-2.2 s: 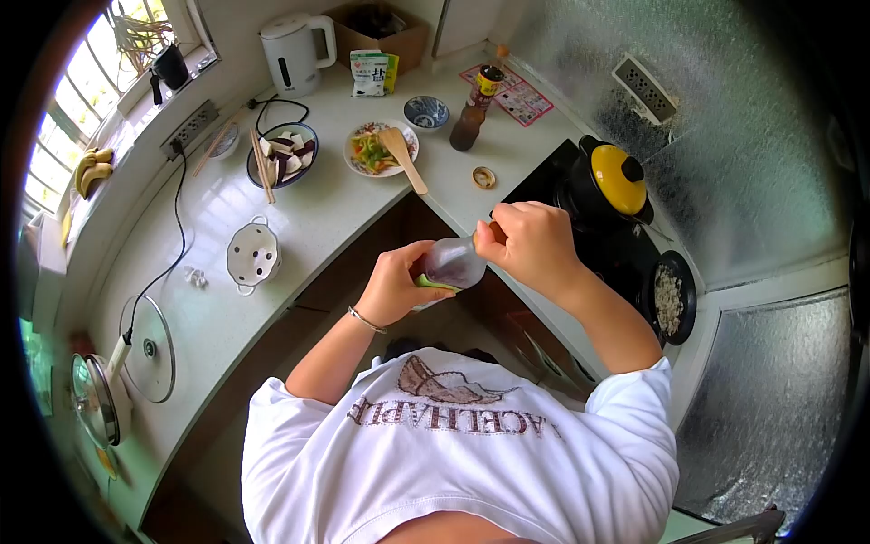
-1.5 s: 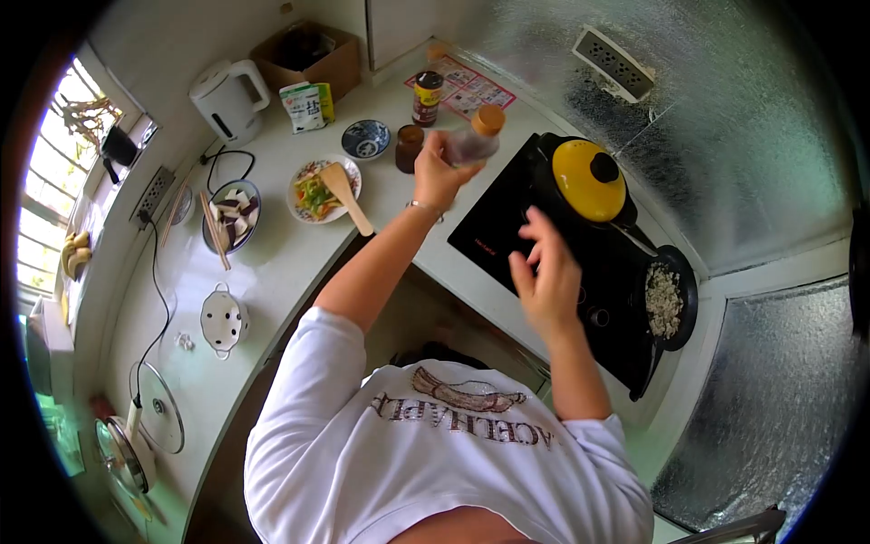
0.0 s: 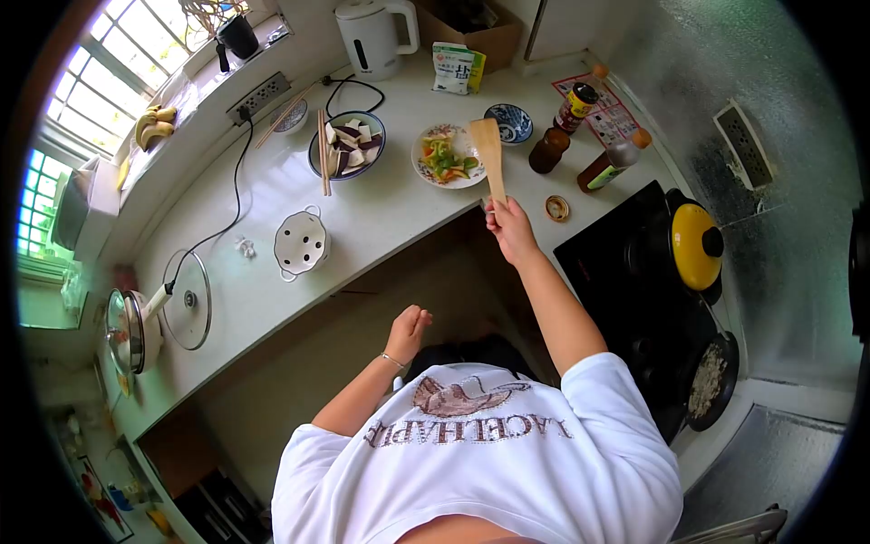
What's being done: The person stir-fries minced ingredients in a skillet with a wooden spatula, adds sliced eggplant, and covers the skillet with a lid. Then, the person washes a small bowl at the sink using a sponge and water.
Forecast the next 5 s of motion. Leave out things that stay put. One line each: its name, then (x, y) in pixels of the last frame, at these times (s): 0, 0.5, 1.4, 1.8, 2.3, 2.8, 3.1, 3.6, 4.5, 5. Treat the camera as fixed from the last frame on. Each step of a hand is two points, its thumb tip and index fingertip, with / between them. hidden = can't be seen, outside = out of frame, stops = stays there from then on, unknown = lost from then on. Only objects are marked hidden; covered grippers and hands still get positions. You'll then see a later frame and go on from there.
wooden spatula: (492, 160) (696, 385) (733, 418) (728, 410) (739, 402) (716, 435) (738, 408) (728, 429) (727, 443) (737, 421)
pale minced ingredients: (705, 379) (705, 379) (715, 380) (711, 376) (711, 379) (721, 393) (711, 387) (709, 388) (711, 388) (706, 380)
left hand: (428, 312)/(428, 320) (570, 357)/(556, 367) (652, 448)/(650, 441) (661, 451)/(656, 445) stops
right hand: (497, 202)/(491, 200) (669, 435)/(679, 421) (724, 429)/(729, 423) (719, 419)/(722, 412) (730, 413)/(735, 406) (708, 448)/(711, 440) (732, 417)/(736, 410) (720, 446)/(724, 438) (725, 456)/(726, 449) (731, 434)/(734, 428)

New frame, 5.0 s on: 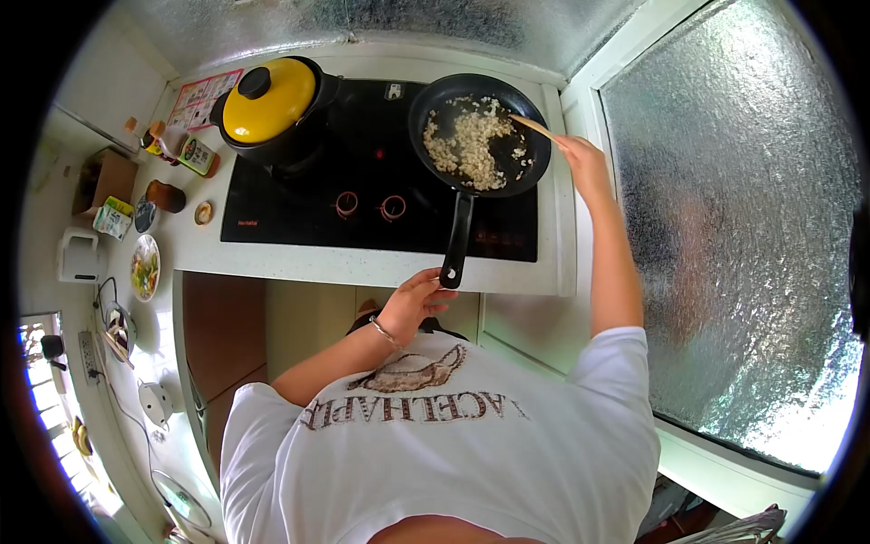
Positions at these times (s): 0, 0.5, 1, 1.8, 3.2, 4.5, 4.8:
wooden spatula: (542, 131) (508, 143) (473, 181) (484, 160) (515, 147) (480, 127) (472, 113)
pale minced ingredients: (472, 141) (465, 142) (462, 143) (472, 134) (467, 145) (487, 154) (485, 153)
right hand: (562, 148)/(558, 139) (527, 155)/(523, 149) (488, 189)/(485, 179) (502, 173)/(500, 166) (540, 161)/(537, 150) (507, 106)/(503, 110) (509, 100)/(505, 105)

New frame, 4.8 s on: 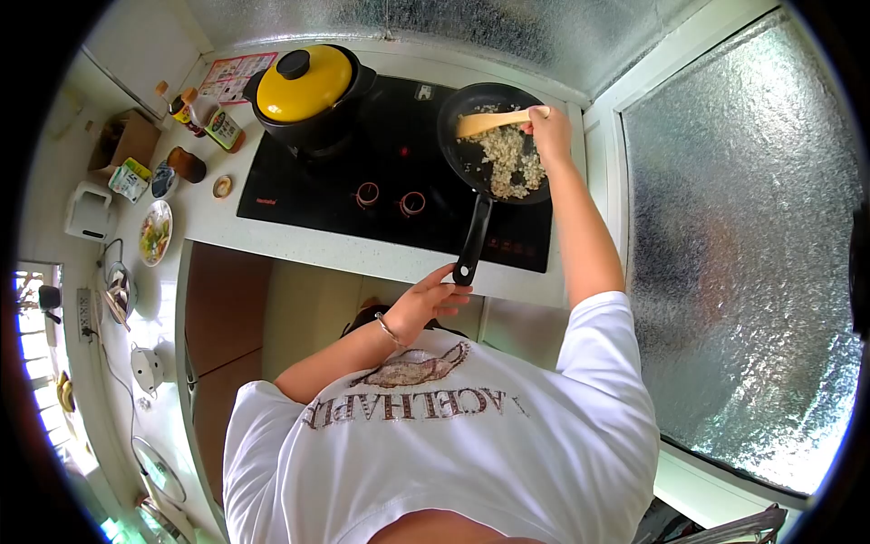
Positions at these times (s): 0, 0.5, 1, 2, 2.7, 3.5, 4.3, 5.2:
wooden spatula: (500, 120) (535, 131) (553, 131) (560, 179) (506, 149) (510, 179) (547, 149) (542, 160)
pale minced ingredients: (508, 159) (513, 157) (511, 153) (501, 156) (498, 147) (501, 144) (498, 156) (495, 148)
right hand: (536, 111)/(532, 116) (549, 133)/(546, 128) (563, 141)/(563, 133) (580, 181)/(574, 173) (522, 162)/(516, 151) (529, 187)/(523, 177) (569, 162)/(564, 155) (558, 174)/(554, 165)

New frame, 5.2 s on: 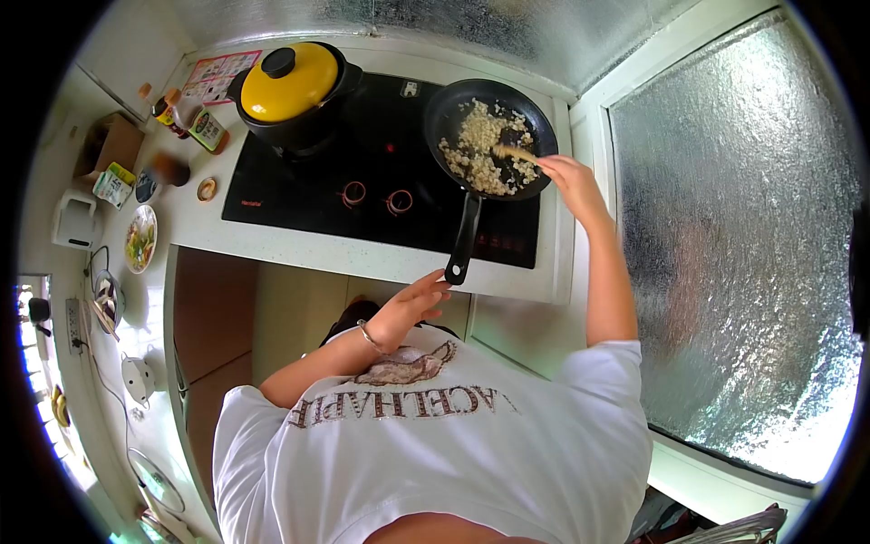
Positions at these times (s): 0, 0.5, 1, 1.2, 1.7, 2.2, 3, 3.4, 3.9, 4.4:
wooden spatula: (531, 158) (514, 128) (515, 129) (496, 134) (519, 120) (526, 150) (537, 159) (533, 157) (528, 154) (514, 119)
pale minced ingredients: (484, 146) (485, 140) (488, 142) (481, 141) (488, 148) (491, 145) (500, 146) (505, 149) (505, 149) (489, 145)
right hand: (548, 171)/(544, 162) (521, 138)/(520, 130) (528, 142)/(525, 134) (508, 145)/(505, 136) (526, 130)/(525, 121) (540, 164)/(538, 155) (548, 168)/(544, 163) (529, 179)/(528, 180) (542, 166)/(537, 159) (523, 131)/(521, 124)

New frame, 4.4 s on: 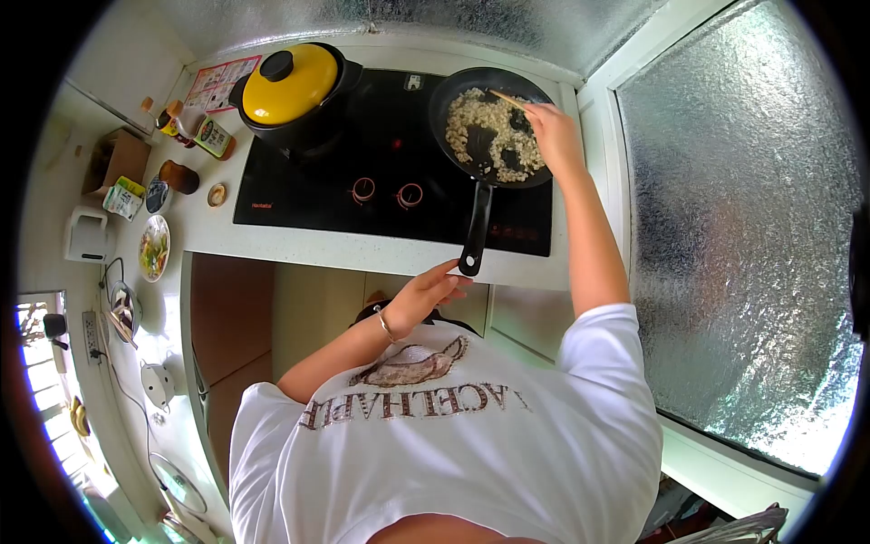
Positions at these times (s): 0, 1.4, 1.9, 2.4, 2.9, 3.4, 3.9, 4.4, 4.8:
wooden spatula: (518, 105) (548, 101) (522, 155) (556, 157) (547, 147) (565, 137) (547, 164) (523, 138) (506, 109)
right hand: (528, 117)/(525, 110) (582, 101)/(575, 101) (540, 167)/(533, 158) (578, 163)/(573, 154) (576, 158)/(571, 149) (593, 146)/(589, 139) (565, 154)/(561, 149) (538, 135)/(534, 127) (524, 98)/(523, 100)

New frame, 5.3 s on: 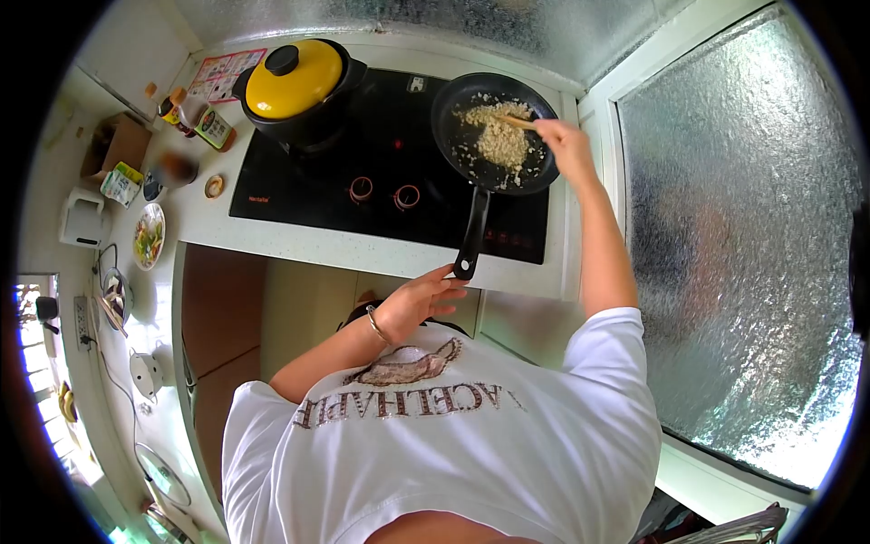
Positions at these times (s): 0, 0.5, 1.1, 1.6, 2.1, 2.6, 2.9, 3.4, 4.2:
wooden spatula: (526, 125) (517, 144) (526, 162) (524, 178) (497, 153) (516, 171) (540, 161) (539, 181) (527, 170)
right hand: (543, 130)/(540, 124) (526, 158)/(523, 147) (542, 184)/(541, 173) (542, 206)/(541, 193) (509, 179)/(506, 165) (532, 196)/(530, 182) (552, 189)/(553, 177) (555, 211)/(552, 197) (548, 204)/(547, 189)

